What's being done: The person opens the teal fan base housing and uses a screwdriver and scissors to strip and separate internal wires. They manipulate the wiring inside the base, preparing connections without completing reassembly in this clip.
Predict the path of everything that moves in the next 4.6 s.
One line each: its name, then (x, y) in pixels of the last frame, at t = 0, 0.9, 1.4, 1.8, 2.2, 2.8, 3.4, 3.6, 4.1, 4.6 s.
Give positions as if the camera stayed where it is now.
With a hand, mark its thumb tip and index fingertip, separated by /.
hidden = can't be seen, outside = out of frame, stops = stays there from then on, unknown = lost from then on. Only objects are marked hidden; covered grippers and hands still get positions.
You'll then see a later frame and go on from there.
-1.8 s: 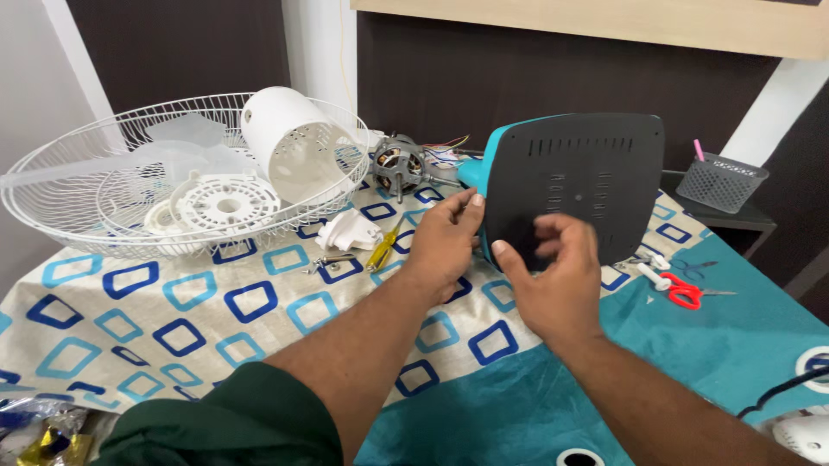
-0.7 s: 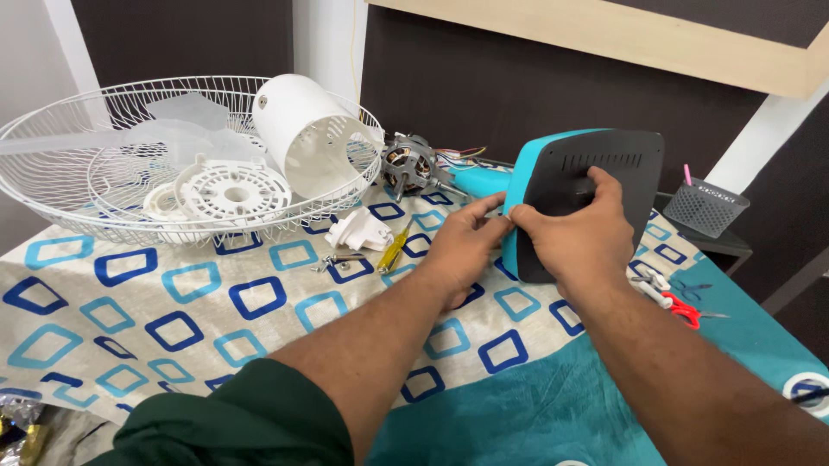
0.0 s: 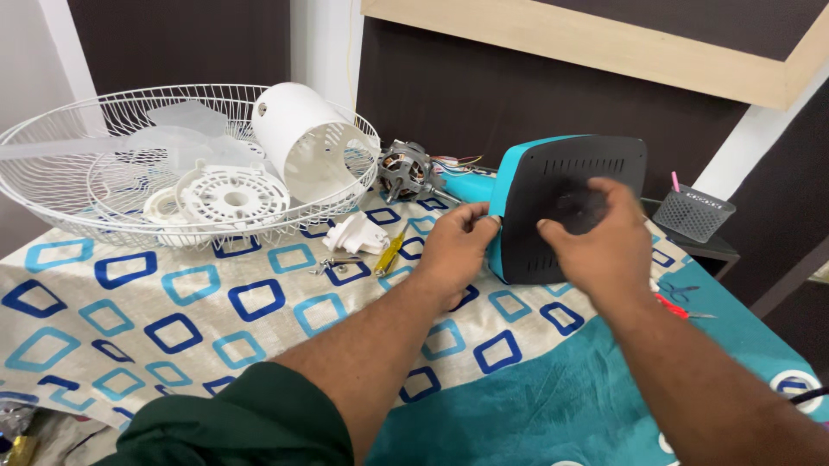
black base cover plate: (571, 207) (568, 210) (572, 214) (599, 220) (604, 219) (683, 234) (650, 251) (637, 238) (653, 246) (653, 246)
teal fan base housing: (506, 184) (486, 182) (494, 173) (546, 152) (546, 152) (561, 208) (550, 210) stops
left hand: (495, 219)/(502, 211) (507, 238)/(478, 209) (524, 238)/(507, 209) (509, 217)/(510, 211) (503, 210)/(510, 197) (487, 242)/(461, 192) (451, 221)/(431, 188) (453, 220)/(433, 190) (467, 218)/(435, 189) (415, 267)/(407, 252)
right hand: (547, 227)/(599, 188) (570, 235)/(619, 228) (572, 240)/(592, 227) (627, 222)/(648, 227) (678, 212)/(655, 224) (707, 239)/(694, 230) (640, 243)/(634, 254) (649, 241)/(636, 245) (535, 271)/(544, 275) (525, 280)/(543, 285)

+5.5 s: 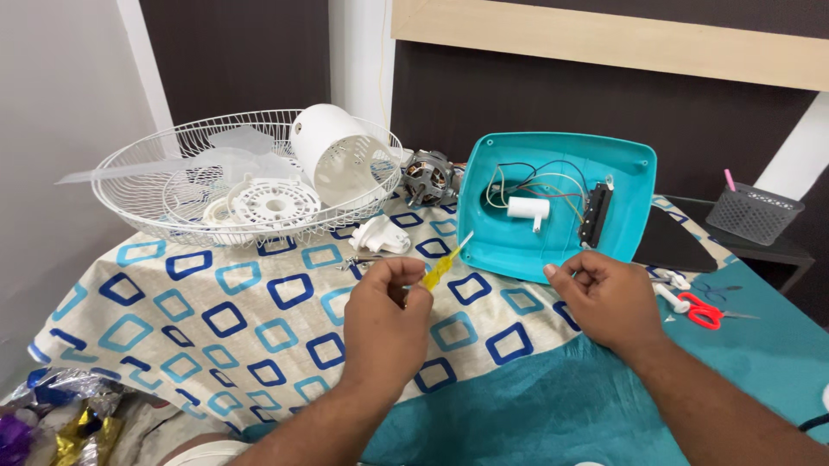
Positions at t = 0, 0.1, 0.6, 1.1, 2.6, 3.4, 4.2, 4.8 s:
yellow screwdriver: (440, 268) (457, 264) (623, 295) (612, 297) (563, 260) (533, 267) stops
left hand: (422, 292)/(420, 274) (438, 285)/(437, 268) (535, 252)/(526, 233) (531, 243)/(542, 223) (535, 232)/(542, 227) (532, 234)/(532, 228) (542, 235)/(535, 227) (538, 239)/(535, 226)
right hand: (549, 273)/(562, 283) (552, 271)/(556, 280) (626, 253)/(604, 272) (615, 260)/(589, 275) (560, 238)/(553, 248) (542, 248)/(520, 265) (527, 261)/(527, 268) (558, 269)/(525, 275)

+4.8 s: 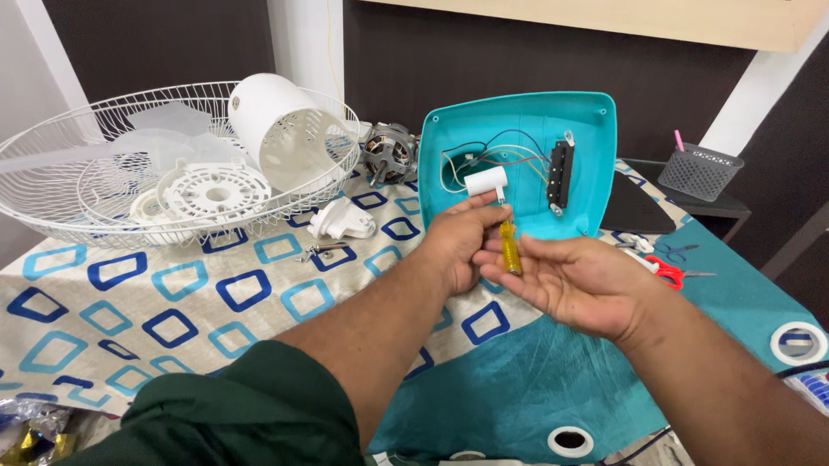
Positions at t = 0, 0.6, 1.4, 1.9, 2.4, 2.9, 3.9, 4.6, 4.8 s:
yellow screwdriver: (509, 242) (512, 238) (504, 233) (516, 238) (517, 225) (506, 233) (552, 212) stops
white cylindrical capacitor with wires: (486, 181) (488, 179) (487, 180) (488, 181) (490, 184) (485, 189) (488, 194) (500, 208) (504, 212)
left hand: (506, 208)/(503, 195) (510, 207)/(504, 193) (501, 206)/(501, 193) (506, 205)/(506, 193) (507, 203)/(507, 197) (500, 203)/(514, 217) (516, 218)/(523, 225) (505, 203)/(512, 183) (506, 202)/(514, 191)
right hand: (529, 239)/(496, 248) (520, 224)/(498, 236) (526, 234)/(499, 237) (513, 218)/(506, 227) (522, 219)/(511, 232) (521, 235)/(498, 239) (548, 223)/(541, 216) (544, 228)/(537, 224) (545, 225)/(536, 221)

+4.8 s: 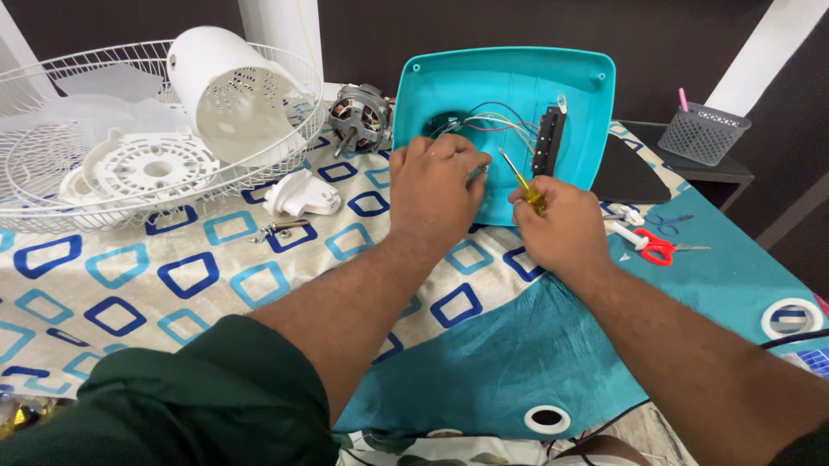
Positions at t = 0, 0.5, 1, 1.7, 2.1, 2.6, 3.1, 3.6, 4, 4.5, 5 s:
yellow screwdriver: (526, 188) (527, 190) (525, 191) (512, 211) (516, 215) (518, 210) (514, 211) (512, 215) (512, 213) (516, 206) (516, 206)
white cylindrical capacitor with wires: (475, 188) (484, 200) (485, 207) (487, 218) (498, 219) (498, 220) (495, 222) (490, 224) (492, 229) stops
left hand: (479, 176)/(488, 164) (491, 175)/(477, 176) (487, 171)/(474, 171) (483, 212)/(478, 211) (493, 218)/(491, 216) (489, 209)/(491, 210) (482, 209)/(487, 216) (479, 207)/(481, 224) (442, 190)/(458, 217) (277, 202)/(272, 205) (228, 236)/(224, 238)
right hand: (523, 201)/(514, 196) (522, 204)/(516, 199) (520, 203)/(514, 197) (478, 243)/(483, 199) (484, 241)/(491, 205) (485, 237)/(488, 209) (482, 240)/(487, 215) (480, 243)/(482, 215) (484, 241)/(484, 220) (486, 231)/(491, 220) (486, 230)/(492, 223)

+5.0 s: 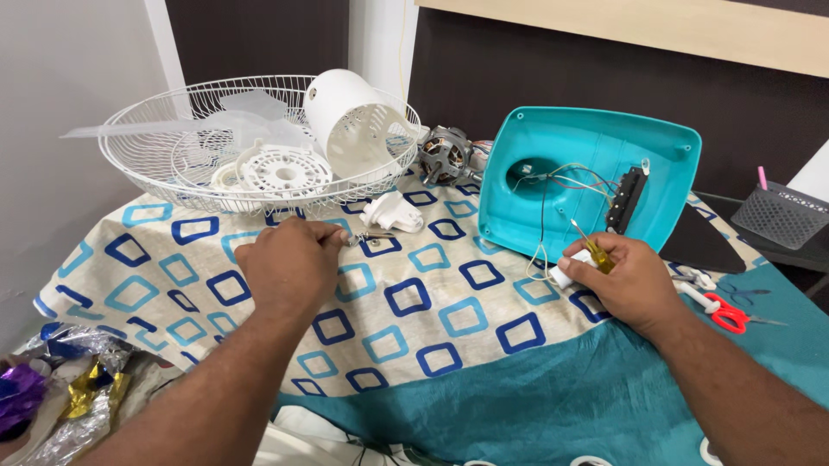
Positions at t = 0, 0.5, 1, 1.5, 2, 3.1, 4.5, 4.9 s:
yellow screwdriver: (595, 249) (595, 251) (586, 261) (592, 262) (611, 231) (593, 228) (598, 230) (584, 238)
white cylindrical capacitor with wires: (571, 268) (570, 267) (555, 274) (556, 284) (558, 290) (555, 289) (545, 282) (545, 281)
left hand: (342, 235)/(336, 237) (330, 237)/(329, 226) (531, 238)/(522, 221) (545, 251)/(534, 230) (553, 256)/(539, 230) (549, 246)/(542, 260) (541, 236)/(533, 241) (551, 235)/(536, 247)
right hand: (563, 266)/(567, 262) (564, 267)/(567, 260) (555, 280)/(561, 271) (560, 296)/(563, 274) (576, 234)/(576, 239) (563, 237)/(559, 246) (558, 245)/(563, 244) (549, 258)/(569, 232)

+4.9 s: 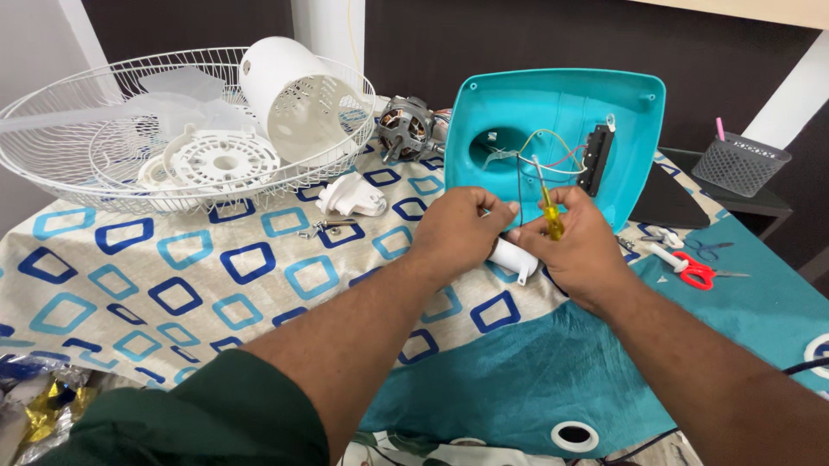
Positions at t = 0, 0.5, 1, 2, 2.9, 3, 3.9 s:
yellow screwdriver: (549, 210) (553, 210) (554, 205) (539, 209) (545, 204) (564, 237) (579, 260)
right hand: (515, 233)/(534, 204) (517, 234)/(533, 207) (526, 238)/(536, 214) (520, 221)/(517, 232) (549, 216)/(563, 216) (554, 243)/(569, 230) (684, 276)/(721, 248)

